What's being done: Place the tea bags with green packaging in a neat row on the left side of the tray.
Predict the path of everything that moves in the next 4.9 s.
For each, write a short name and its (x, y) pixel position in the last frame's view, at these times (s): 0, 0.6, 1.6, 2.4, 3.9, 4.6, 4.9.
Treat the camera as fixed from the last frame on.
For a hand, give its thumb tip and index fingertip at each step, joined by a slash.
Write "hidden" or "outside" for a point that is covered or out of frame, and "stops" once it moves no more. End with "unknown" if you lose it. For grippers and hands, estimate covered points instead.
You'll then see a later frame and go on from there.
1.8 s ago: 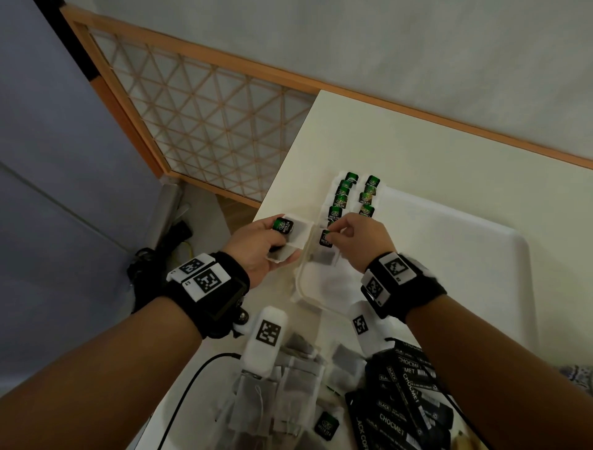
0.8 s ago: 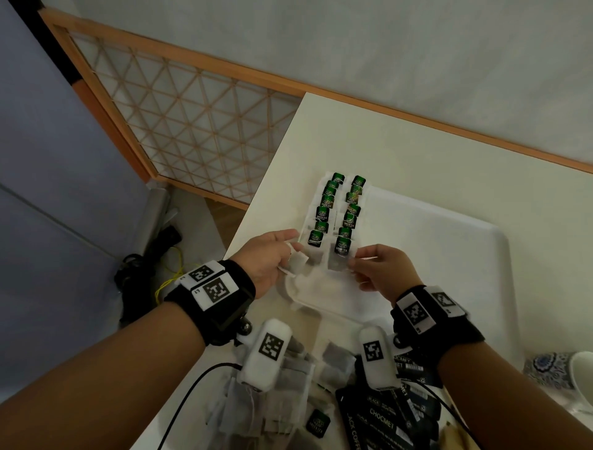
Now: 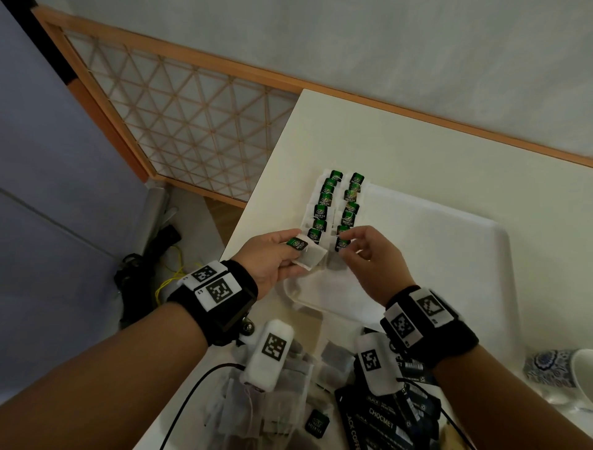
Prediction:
tea bag with green tag: (307, 251) (306, 265) (311, 245) stops
bunch of tea bags: (281, 394) (281, 394) (281, 394) (281, 394) (287, 394) (284, 349) (286, 326)
left hand: (300, 253)/(302, 233) (308, 257)/(305, 238) (320, 263)/(319, 253) (289, 323)/(286, 293) (273, 388)/(261, 377) (295, 295)/(312, 309) (296, 304)/(312, 307)
right hand: (342, 246)/(342, 237) (314, 252)/(314, 248) (334, 268)/(333, 261) (325, 319)/(325, 308) (311, 383)/(307, 361) (280, 365)/(269, 325) (323, 303)/(313, 296)

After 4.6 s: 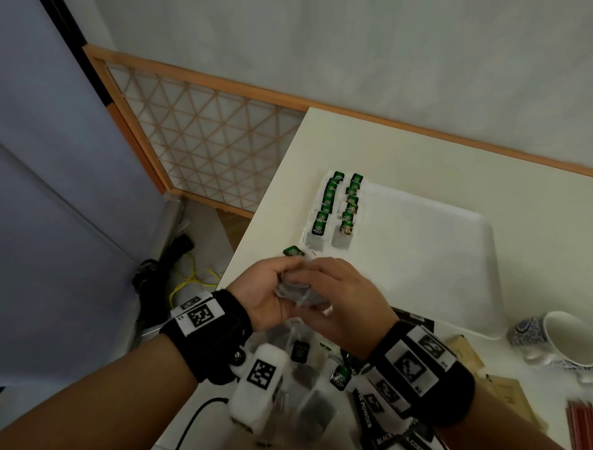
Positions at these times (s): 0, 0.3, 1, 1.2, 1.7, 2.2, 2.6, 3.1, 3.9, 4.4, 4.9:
bunch of tea bags: (298, 289) (299, 278) (287, 275) (283, 274) (291, 268) (303, 267) (307, 272) (296, 272) (290, 282) (286, 278) (297, 273)
tea bag with green tag: hidden hidden (323, 266) (335, 266) (340, 242) (339, 237) (338, 232) (337, 224) stops
tea bag with green tag: hidden hidden hidden hidden hidden (305, 238) (315, 242) (307, 250) (311, 247) (311, 240) (314, 230)
tea bag with green tag: hidden hidden hidden hidden hidden (301, 256) (309, 261) (295, 257) (287, 267) (282, 265) (298, 259)
left hand: (306, 255)/(320, 268) (307, 267)/(320, 269) (301, 271)/(293, 271) (293, 268)/(288, 271) (290, 262)/(291, 266) (311, 264)/(315, 255) (318, 272)/(325, 253) (306, 266)/(311, 264) (295, 276)/(298, 277) (287, 274)/(296, 270) (305, 261)/(302, 275)
right hand: (294, 309)/(286, 278) (329, 258)/(321, 251) (333, 254)/(328, 251) (337, 256)/(332, 256) (344, 236)/(340, 221) (322, 226)/(320, 235) (314, 246)/(316, 248) (313, 251)/(310, 244) (319, 242)/(319, 241) (321, 231)/(319, 229) (302, 239)/(303, 243)

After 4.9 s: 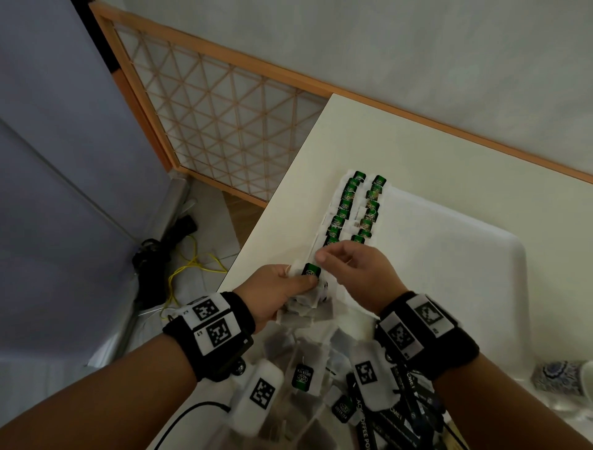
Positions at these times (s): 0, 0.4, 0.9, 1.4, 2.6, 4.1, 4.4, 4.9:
bunch of tea bags: (308, 293) (318, 302) (311, 301) (315, 301) (297, 294) (306, 312) (308, 312) (321, 306)
tea bag with green tag: (309, 274) (329, 263) (352, 274) (355, 266) hidden hidden hidden (359, 261)
tea bag with green tag: hidden (342, 302) (328, 299) (330, 293) (340, 279) (337, 262) (348, 254) (348, 254)
tea bag with green tag: hidden hidden hidden hidden hidden (328, 295) (329, 296) (349, 298)
tea bag with green tag: hidden hidden hidden hidden hidden (307, 300) (313, 301) (324, 302)
left hand: (317, 276)/(313, 293) (331, 277)/(336, 283) (317, 285)/(320, 293) (306, 301)/(325, 286) (293, 281)/(306, 280) (299, 304)/(321, 295) (304, 307)/(324, 297) (312, 300)/(340, 289)
right hand: (317, 252)/(317, 257) (334, 258)/(336, 266) (357, 266)/(362, 273) (360, 256)/(368, 264) (335, 265)/(332, 269) (336, 249)/(335, 248) (340, 247)/(341, 241) (345, 296)/(339, 292)

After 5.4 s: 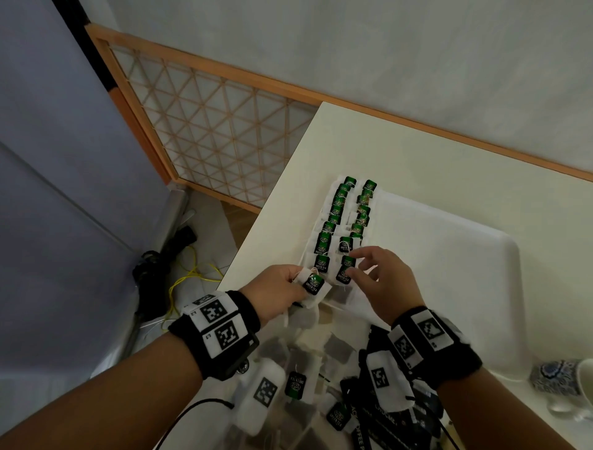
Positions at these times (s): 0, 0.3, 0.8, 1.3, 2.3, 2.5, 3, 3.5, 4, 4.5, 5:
tea bag with green tag: (342, 283) (345, 271) (346, 259) (346, 259) (346, 259) (346, 259) hidden hidden hidden hidden hidden
tea bag with green tag: (313, 286) (316, 287) (317, 276) (320, 279) (343, 282) stops
tea bag with green tag: (303, 314) (307, 313) (309, 301) (308, 307) (309, 298) (312, 296) (312, 298) (315, 270) (317, 268) (318, 267) (314, 261)
left hand: (306, 297)/(323, 285) (310, 297)/(325, 287) (311, 286)/(325, 274) (312, 280)/(321, 262) (303, 295)/(308, 276) (308, 291)/(310, 275) (308, 294)/(309, 278) (296, 286)/(303, 277) (307, 285)/(316, 273) (311, 299)/(330, 280) (328, 306)/(322, 284)
right hand: (350, 266)/(348, 256) (331, 297)/(333, 299) (340, 280)/(334, 283) (333, 265)/(331, 274) (346, 265)/(343, 267) (349, 262)/(346, 265) (314, 284)/(310, 283) (320, 263)/(323, 254) (349, 258)/(342, 252) (349, 288)/(348, 281) (332, 290)/(341, 287)

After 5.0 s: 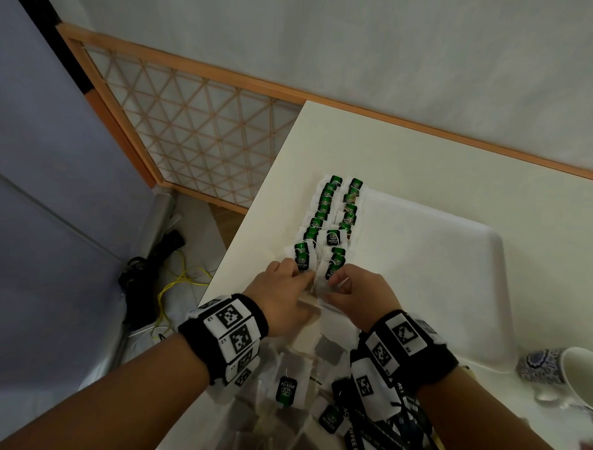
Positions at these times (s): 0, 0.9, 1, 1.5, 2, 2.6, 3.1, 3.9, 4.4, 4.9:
bunch of tea bags: (287, 402) (287, 402) (287, 402) (287, 402) (287, 402) (276, 414) (279, 387) (290, 388) (303, 370) (300, 353)
left hand: (318, 308)/(311, 286) (320, 284)/(316, 244) (316, 277)/(312, 234) (320, 260)/(309, 220) outside/(247, 353) outside/(265, 415) (268, 400)/(248, 389) outside/(298, 338) (296, 395)/(300, 333) (301, 382)/(292, 347)
right hand: (321, 291)/(330, 287) (341, 270)/(356, 238) (348, 266)/(364, 233) (352, 253)/(364, 220) (321, 405)/(308, 380) outside/(295, 449) (289, 404)/(291, 392) (320, 438)/(312, 385) (318, 422)/(321, 397) (331, 396)/(342, 399)

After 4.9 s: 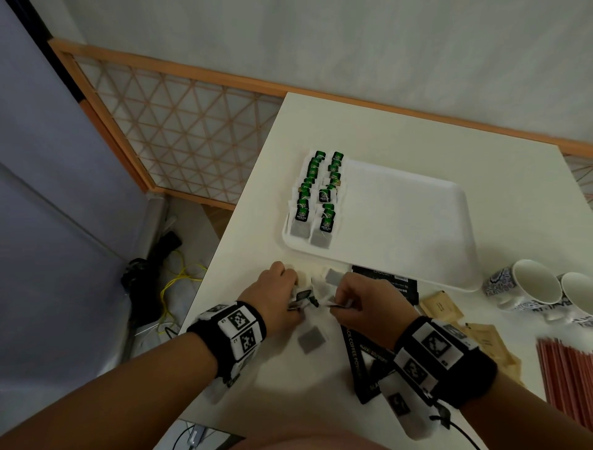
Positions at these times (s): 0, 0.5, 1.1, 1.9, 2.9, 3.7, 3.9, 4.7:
bunch of tea bags: (302, 299) (286, 286) (285, 277) (286, 264) (266, 263) (268, 254) stops
tea bag with green tag: hidden (342, 258) (330, 275) (317, 233) (295, 213) (293, 202) stops
tea bag with green tag: hidden hidden hidden hidden (288, 262) (293, 250) (293, 247) (341, 232)
left hand: (306, 312)/(295, 288) (292, 282)/(287, 275) (300, 272)/(299, 267) (310, 256)/(308, 253) (281, 253)/(280, 253) (289, 240)/(288, 241) (286, 236)/(284, 237) (284, 233)/(286, 238)
right hand: (331, 311)/(340, 307) (349, 249)/(339, 237) (324, 291)/(317, 261) (313, 247)/(318, 249) (304, 216)/(303, 199) (290, 213)/(290, 222) (291, 244)/(295, 246) (350, 227)/(334, 221)

